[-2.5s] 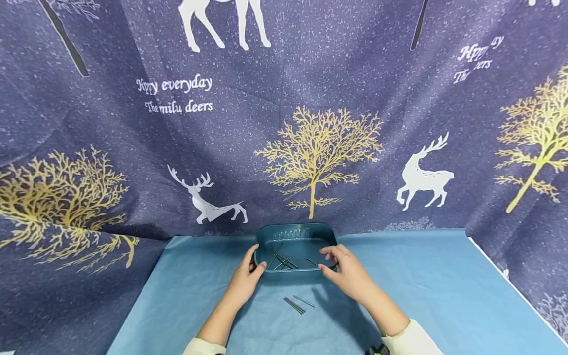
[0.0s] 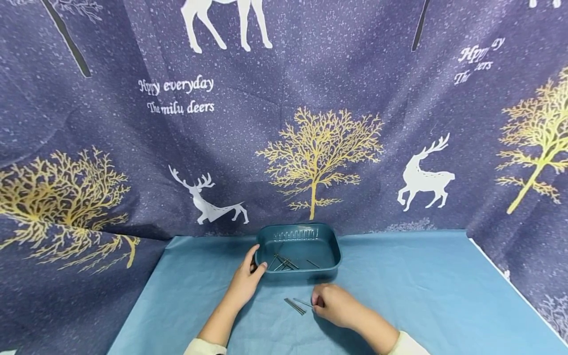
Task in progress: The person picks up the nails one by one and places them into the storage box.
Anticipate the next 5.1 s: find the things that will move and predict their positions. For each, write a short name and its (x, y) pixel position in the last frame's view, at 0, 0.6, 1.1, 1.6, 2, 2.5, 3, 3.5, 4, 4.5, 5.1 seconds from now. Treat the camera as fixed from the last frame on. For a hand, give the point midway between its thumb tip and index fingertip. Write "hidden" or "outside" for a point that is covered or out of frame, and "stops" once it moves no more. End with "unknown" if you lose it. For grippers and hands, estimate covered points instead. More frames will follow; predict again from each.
thin metal nail: (304, 303) (304, 302) (304, 300) (305, 287) (310, 271) (315, 259) hidden hidden hidden hidden hidden
right hand: (313, 311) (314, 308) (314, 301) (314, 291) (318, 276) (324, 261) (320, 253) (319, 257) (313, 268) (306, 289) (302, 313)

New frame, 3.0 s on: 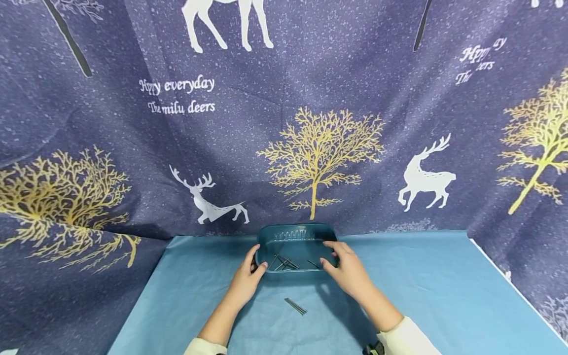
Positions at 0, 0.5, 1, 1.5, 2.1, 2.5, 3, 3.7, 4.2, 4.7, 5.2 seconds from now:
thin metal nail: (296, 305) (296, 305) (296, 305) (296, 305) (296, 305) (296, 305) (294, 306) (293, 305) (294, 305) (296, 300) (297, 286)
right hand: (321, 253) (320, 257) (313, 268) (307, 289) (303, 313) (303, 316) (302, 316) (304, 316) (305, 313) (304, 307) (306, 293)

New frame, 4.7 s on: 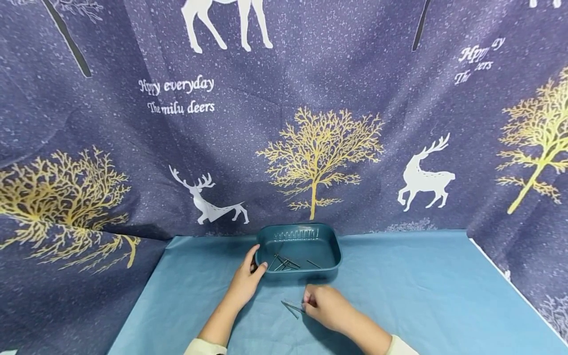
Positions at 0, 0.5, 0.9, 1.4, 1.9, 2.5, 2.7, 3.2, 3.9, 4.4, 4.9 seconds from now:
thin metal nail: (296, 300) (297, 286) (302, 273) (309, 260) (315, 256) hidden hidden hidden hidden hidden hidden
right hand: (304, 307) (306, 293) (310, 281) (317, 267) (318, 261) (317, 257) (315, 260) (308, 271) (299, 303) (300, 312) (302, 316)

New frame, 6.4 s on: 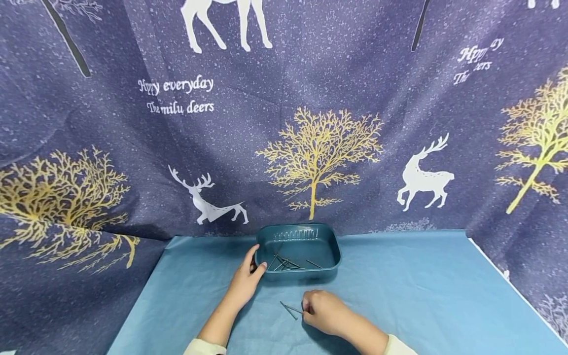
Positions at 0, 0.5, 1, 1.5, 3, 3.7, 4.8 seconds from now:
thin metal nail: (294, 309) (294, 308) (295, 292) (301, 268) (299, 263) stops
right hand: (304, 317) (303, 313) (302, 300) (310, 278) (315, 258) (304, 277) (295, 320)

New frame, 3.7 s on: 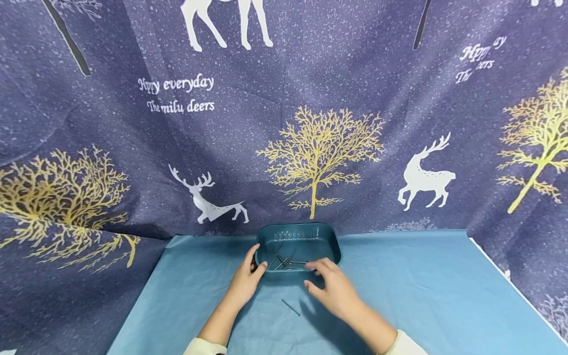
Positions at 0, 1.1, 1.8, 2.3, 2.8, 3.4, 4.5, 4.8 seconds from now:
thin metal nail: (291, 308) (291, 308) (289, 308) (289, 308) (289, 317) (290, 318) (297, 296) (299, 278)
right hand: (304, 276) (296, 320) (297, 321) (298, 320) (302, 321) (303, 322) (303, 302) (309, 287)

